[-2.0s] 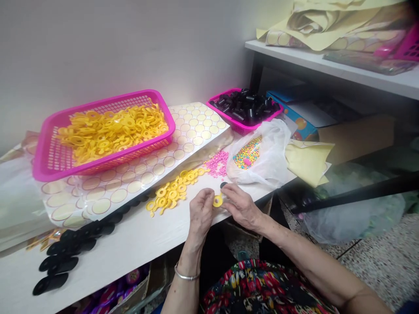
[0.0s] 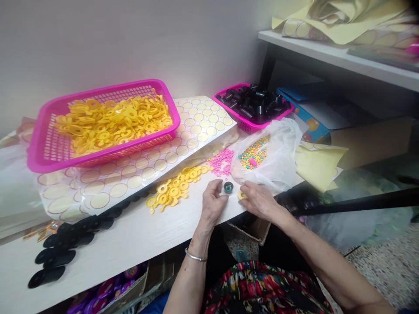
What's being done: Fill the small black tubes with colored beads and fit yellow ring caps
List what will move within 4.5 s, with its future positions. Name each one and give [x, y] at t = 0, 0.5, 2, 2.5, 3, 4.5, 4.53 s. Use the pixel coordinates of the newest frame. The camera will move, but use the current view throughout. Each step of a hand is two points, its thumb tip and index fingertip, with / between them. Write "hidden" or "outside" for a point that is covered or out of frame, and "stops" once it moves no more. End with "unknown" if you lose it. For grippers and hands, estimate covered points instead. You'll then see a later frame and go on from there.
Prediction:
small black tube: [228, 188] [225, 190] [221, 195] stops
left hand: [227, 193]/[225, 182] [229, 195]/[226, 188] [225, 199]/[221, 193] stops
right hand: [243, 198]/[242, 193] [229, 175]/[231, 177] [229, 189]/[232, 193] [231, 187]/[233, 190] [230, 186]/[233, 189] [245, 189]/[243, 191] [246, 191]/[244, 192]

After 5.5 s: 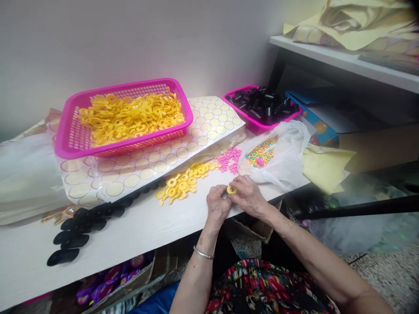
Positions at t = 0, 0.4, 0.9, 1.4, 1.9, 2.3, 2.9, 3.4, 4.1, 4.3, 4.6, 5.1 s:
small black tube: [230, 191] [230, 191] [232, 191] [233, 193] [238, 203] hidden hidden hidden hidden hidden hidden hidden
yellow ring cap: [231, 189] [231, 190] [233, 188] [234, 190] [240, 201] [254, 218] [255, 220] hidden hidden hidden hidden hidden
small black tube: hidden hidden hidden hidden hidden hidden hidden hidden [157, 184] [156, 188] [220, 187] [240, 174]
left hand: [230, 196]/[232, 191] [225, 188]/[229, 186] [229, 186]/[233, 187] [229, 187]/[229, 184] [248, 208]/[244, 197] [257, 220]/[261, 217] [252, 223]/[255, 227] [192, 199]/[190, 193] [162, 182]/[158, 187] [166, 188]/[159, 187] [221, 188]/[221, 185] [243, 178]/[242, 171]
right hand: [231, 194]/[229, 191] [230, 193]/[229, 192] [231, 192]/[227, 191] [235, 198]/[235, 182] [253, 203]/[247, 190] [256, 231]/[243, 205] [252, 233]/[241, 213] unknown

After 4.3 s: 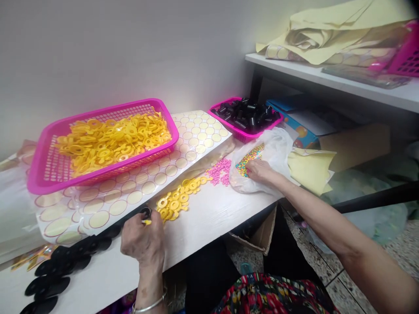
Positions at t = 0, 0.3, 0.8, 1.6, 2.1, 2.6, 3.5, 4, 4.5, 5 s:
small black tube: [146, 213] [213, 203] [233, 186] [235, 186] [225, 198] [225, 196] [223, 195] [223, 199] stops
yellow ring cap: hidden hidden hidden hidden hidden hidden hidden [202, 182] [206, 174] [224, 216]
left hand: [156, 211]/[150, 211] [214, 204]/[214, 200] [236, 190]/[234, 183] [237, 190]/[238, 184] [225, 204]/[228, 194] [228, 202]/[226, 191] [227, 201]/[227, 192] [226, 203]/[226, 195] [226, 206]/[223, 191] [226, 213]/[225, 213]
right hand: [252, 171]/[250, 172] [247, 170]/[244, 171] [247, 172]/[244, 168] [246, 173]/[242, 173] [248, 173]/[244, 173] [243, 169]/[243, 173] [225, 197]/[223, 198] [209, 181]/[204, 181] [216, 179]/[215, 182] [227, 225]/[224, 220]

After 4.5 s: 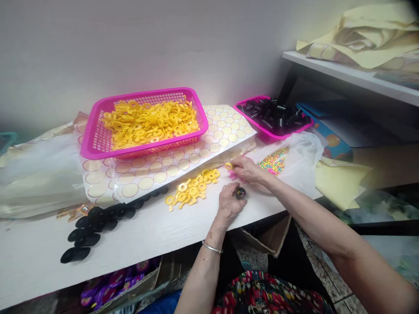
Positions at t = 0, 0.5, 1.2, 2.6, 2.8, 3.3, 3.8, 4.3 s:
yellow ring cap: [229, 166] [244, 209] [243, 192] [249, 201] stops
left hand: [242, 200]/[242, 186] [246, 206]/[244, 207] [232, 192]/[231, 190] [244, 199]/[242, 189] [243, 201]/[242, 193] stops
right hand: [238, 172]/[236, 176] [247, 218]/[243, 212] [242, 197]/[244, 197] [251, 196]/[252, 198] [248, 182]/[245, 185] [244, 181]/[241, 181] [240, 182]/[240, 184] [239, 185]/[240, 187]

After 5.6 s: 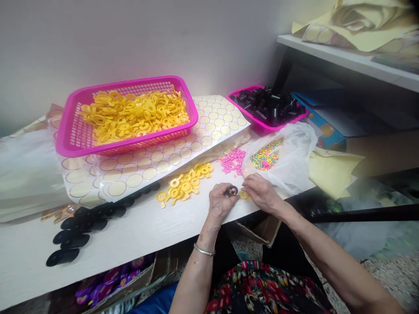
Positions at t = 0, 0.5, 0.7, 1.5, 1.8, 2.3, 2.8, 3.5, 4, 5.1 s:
small black tube: [232, 191] [233, 192] [233, 192] [235, 191] [234, 190] [235, 196] [235, 198] [237, 192] hidden [249, 206]
yellow ring cap: [244, 194] [250, 191] [238, 190] [235, 189] [236, 188] [236, 194] [235, 195] [239, 190] [241, 193] [250, 204]
left hand: [236, 195]/[235, 188] [232, 200]/[229, 184] [223, 194]/[221, 186] [233, 186]/[236, 187] [232, 186]/[235, 187] [234, 187]/[235, 190] [234, 188]/[235, 190] [238, 185]/[235, 191] [237, 186]/[233, 196] [252, 215]/[250, 203]
right hand: [243, 189]/[241, 191] [247, 194]/[246, 187] [239, 195]/[237, 186] [231, 193]/[230, 189] [232, 193]/[230, 189] [235, 185]/[232, 192] [233, 186]/[233, 191] [232, 194]/[233, 192] [231, 200]/[234, 197] [248, 215]/[249, 208]

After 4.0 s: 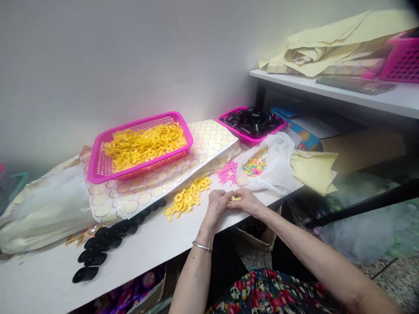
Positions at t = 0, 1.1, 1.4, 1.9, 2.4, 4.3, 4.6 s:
small black tube: hidden [240, 207] [248, 219] hidden hidden hidden hidden
yellow ring cap: [235, 198] [242, 205] [250, 217] [274, 237] [273, 238] hidden hidden
small black tube: hidden hidden hidden hidden hidden [125, 235] [162, 218]
left hand: [231, 192]/[229, 203] [244, 215]/[242, 205] [250, 225]/[252, 214] [279, 240]/[280, 234] [278, 241]/[280, 240] [138, 229]/[130, 233] [171, 215]/[159, 213]
right hand: [226, 205]/[229, 203] [239, 214]/[241, 209] [262, 237]/[251, 212] [278, 254]/[261, 222] [275, 249]/[262, 228] [258, 171]/[254, 175] [256, 172]/[256, 176]

